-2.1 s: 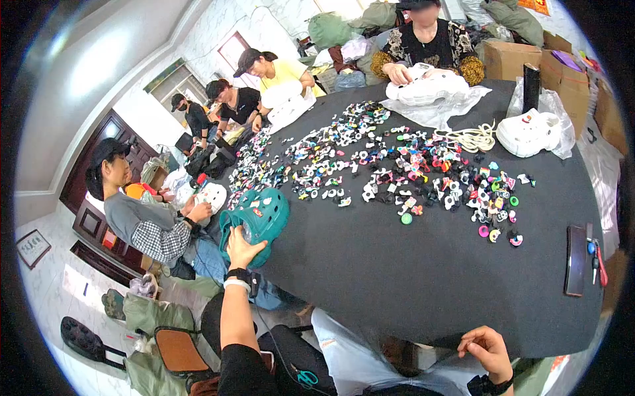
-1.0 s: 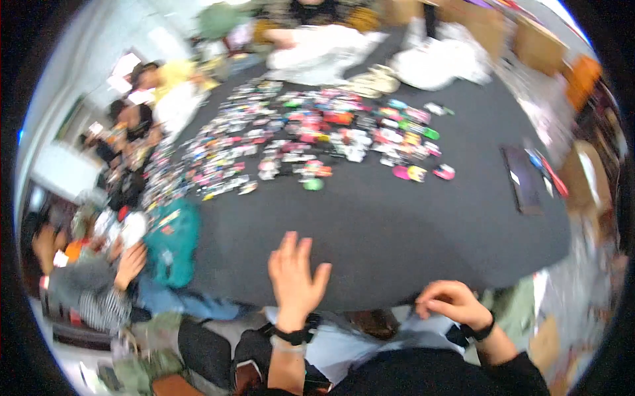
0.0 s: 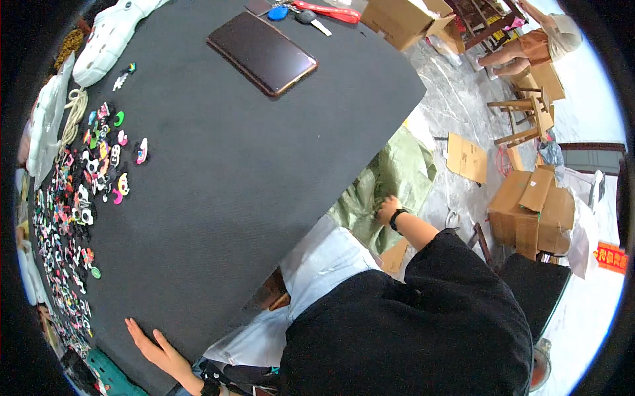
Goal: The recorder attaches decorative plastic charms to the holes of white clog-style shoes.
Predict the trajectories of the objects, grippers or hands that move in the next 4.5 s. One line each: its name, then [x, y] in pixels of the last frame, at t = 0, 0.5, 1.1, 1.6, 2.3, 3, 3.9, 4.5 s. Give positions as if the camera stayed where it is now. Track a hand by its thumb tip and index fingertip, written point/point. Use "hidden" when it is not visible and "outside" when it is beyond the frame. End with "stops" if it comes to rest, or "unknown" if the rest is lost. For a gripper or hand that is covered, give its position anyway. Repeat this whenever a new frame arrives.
green woven sack: [389, 186] [400, 191] [398, 188] [400, 182] [400, 197] stops
pair of white clogs with charms: hidden hidden hidden hidden hidden [391, 177] [182, 255] [129, 274]
translucent plastic shoe bag: hidden hidden hidden hidden hidden [394, 175] [143, 316] [134, 296]
right hand: [384, 220]/[385, 212] [419, 207]/[421, 203] [359, 219]/[359, 219] [313, 203]/[309, 198] [361, 205]/[367, 203] [424, 180]/[423, 179] [93, 252]/[87, 284] [89, 362]/[83, 347]

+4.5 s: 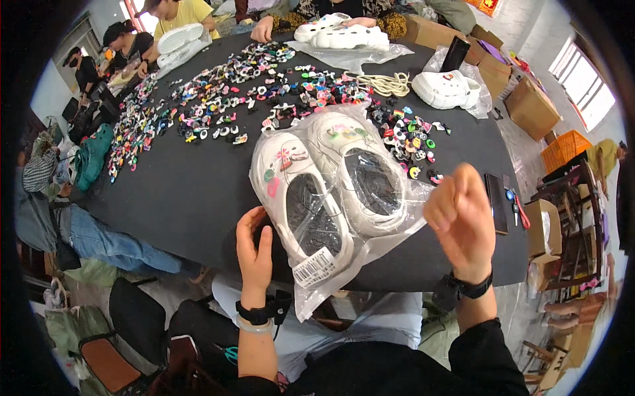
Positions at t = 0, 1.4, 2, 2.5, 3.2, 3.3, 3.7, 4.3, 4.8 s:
pair of white clogs with charms: [330, 186] [330, 186] [330, 186] [327, 193] [333, 193] [333, 193] [333, 193] [329, 186] [329, 208]
translucent plastic shoe bag: [334, 203] [341, 218] [344, 216] [351, 225] [342, 220] [344, 218] [346, 213] [351, 214] [335, 224]
left hand: [263, 227]/[256, 209] [296, 323]/[301, 328] [297, 333]/[302, 330] [244, 320]/[250, 316] [340, 327]/[336, 311] [349, 305]/[351, 286] [342, 297]/[345, 285] [348, 328]/[354, 330] [265, 287]/[273, 276]
right hand: [447, 199]/[448, 193] [442, 261]/[442, 243] [319, 327]/[330, 339] [450, 262]/[450, 281] [400, 300]/[389, 284] [390, 302]/[378, 280] [382, 310]/[375, 279] [337, 270]/[329, 228] [346, 287]/[340, 254]

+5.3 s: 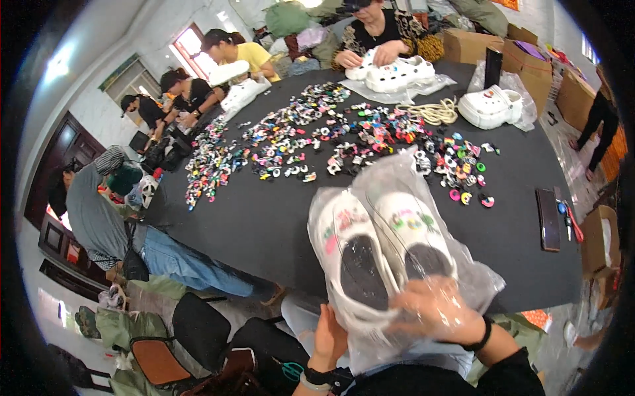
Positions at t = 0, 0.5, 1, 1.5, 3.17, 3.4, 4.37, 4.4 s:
pair of white clogs with charms: [382, 252] [385, 299] [414, 322] [415, 320] [380, 214] stops
translucent plastic shoe bag: [389, 262] [384, 278] [391, 288] [305, 279] [227, 351] [223, 360] [376, 299] [381, 297]
left hand: [324, 302]/[344, 289] [300, 286]/[323, 269] [294, 269]/[314, 260] [227, 270]/[247, 255] [178, 383]/[178, 364] [195, 380]/[192, 361] [285, 319]/[280, 286] [298, 313]/[286, 282]
right hand: [392, 327]/[397, 307] [437, 359]/[417, 363] [464, 393]/[466, 384] [479, 349]/[486, 349] [351, 329]/[348, 295] [346, 337]/[337, 299] [455, 312]/[451, 304] [458, 310]/[455, 302]

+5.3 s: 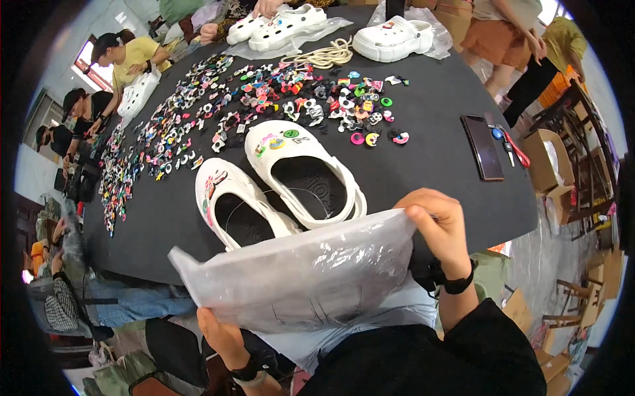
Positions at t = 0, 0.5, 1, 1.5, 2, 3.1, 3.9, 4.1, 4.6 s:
translucent plastic shoe bag: [308, 275] [314, 279] [315, 295] [297, 285] [283, 244] [288, 219] [324, 313] [326, 319] [330, 304]
left hand: [202, 311]/[208, 291] [211, 302]/[221, 287] [207, 290]/[204, 275] [171, 274]/[179, 269] [151, 256]/[161, 243] [202, 302]/[208, 289] [238, 310]/[239, 311] [230, 303]/[231, 307] [239, 316]/[220, 290]
right hand: [404, 209]/[401, 212] [439, 195]/[437, 205] [432, 203]/[429, 216] [447, 190]/[432, 159] [397, 242]/[388, 234] [415, 214]/[400, 207] [414, 240]/[402, 251] [412, 233]/[403, 244] [404, 256]/[400, 232]

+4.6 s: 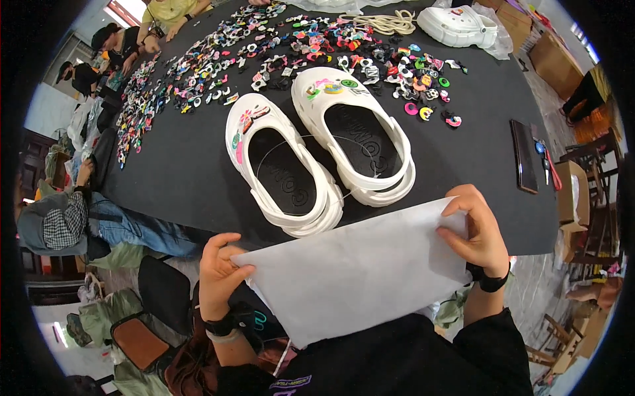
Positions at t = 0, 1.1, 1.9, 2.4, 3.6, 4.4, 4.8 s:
translucent plastic shoe bag: [355, 272] [289, 262] [306, 216] [335, 236] [324, 300] [331, 281] [285, 264]
left hand: [248, 269]/[232, 237] [241, 292]/[214, 261] [249, 284]/[216, 249] [271, 310]/[276, 288] [251, 373]/[263, 373] [343, 347]/[333, 276] [270, 298]/[246, 276]
right hand: [440, 238]/[444, 211] [408, 330]/[415, 208] [370, 269]/[355, 253] [403, 300]/[413, 292] [406, 324]/[392, 312] [371, 343]/[346, 332] [375, 360]/[355, 331]

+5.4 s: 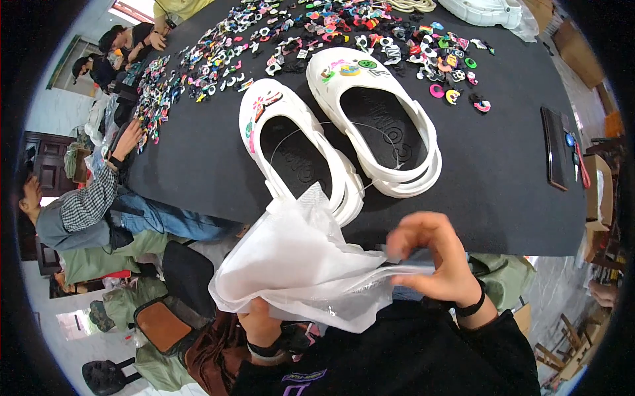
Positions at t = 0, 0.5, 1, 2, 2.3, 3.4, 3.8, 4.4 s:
translucent plastic shoe bag: [308, 267] [314, 280] [334, 289] [344, 261] [347, 271] [365, 279] [352, 290] [364, 310]
left hand: [283, 289]/[269, 261] [293, 287]/[284, 263] [298, 284]/[297, 258] [341, 298]/[338, 287] [343, 291]/[323, 283] [320, 273]/[294, 282] [314, 267]/[350, 260] [337, 300]/[351, 241]
right hand: [391, 288]/[404, 230] [376, 316]/[363, 315] [382, 296]/[366, 231] [374, 320]/[362, 251] [370, 316]/[367, 277] [377, 293]/[385, 229] [371, 290]/[363, 260] [369, 316]/[355, 286]

